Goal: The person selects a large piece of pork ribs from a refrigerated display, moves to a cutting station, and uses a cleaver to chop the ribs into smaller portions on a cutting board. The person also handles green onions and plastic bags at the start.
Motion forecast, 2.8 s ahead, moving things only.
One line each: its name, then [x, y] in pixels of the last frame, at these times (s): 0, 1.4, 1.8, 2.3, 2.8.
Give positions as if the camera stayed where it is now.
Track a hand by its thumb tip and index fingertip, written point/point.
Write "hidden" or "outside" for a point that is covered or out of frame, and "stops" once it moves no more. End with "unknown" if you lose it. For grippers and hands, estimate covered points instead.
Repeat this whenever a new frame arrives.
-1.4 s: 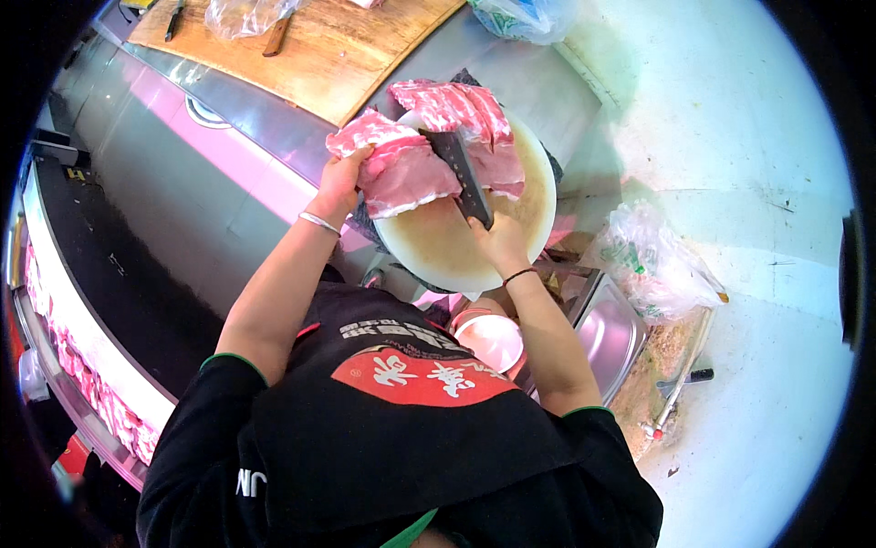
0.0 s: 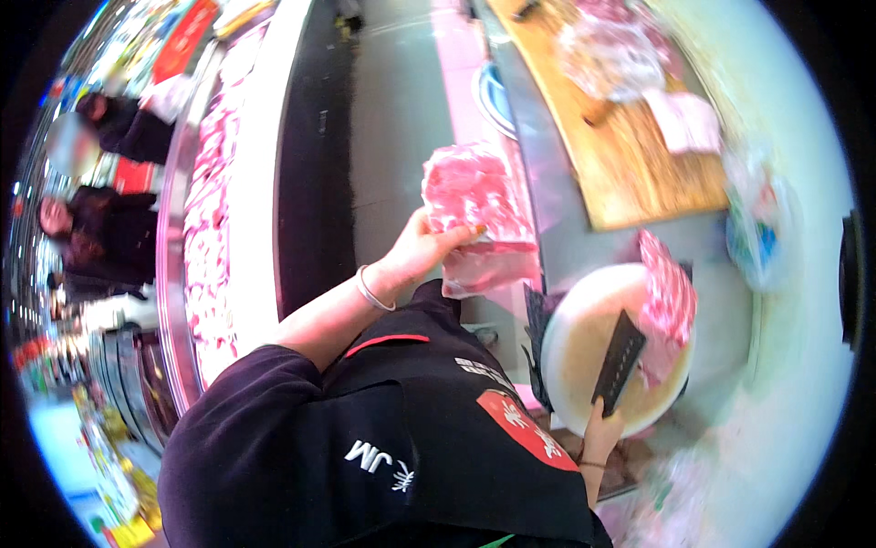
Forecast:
cut slab of pork ribs: [479, 219] [197, 69] [227, 45] [239, 8] hidden
black cleaver: [619, 360] [422, 37] outside [398, 5] [442, 32]
left hand: [471, 228]/[475, 215] [189, 63]/[186, 70] [220, 38]/[220, 43] [236, 24]/[234, 26] outside
right hand: [600, 398]/[601, 404] [405, 39]/[417, 45] [358, 30]/[368, 34] [378, 17]/[388, 21] [406, 47]/[406, 58]

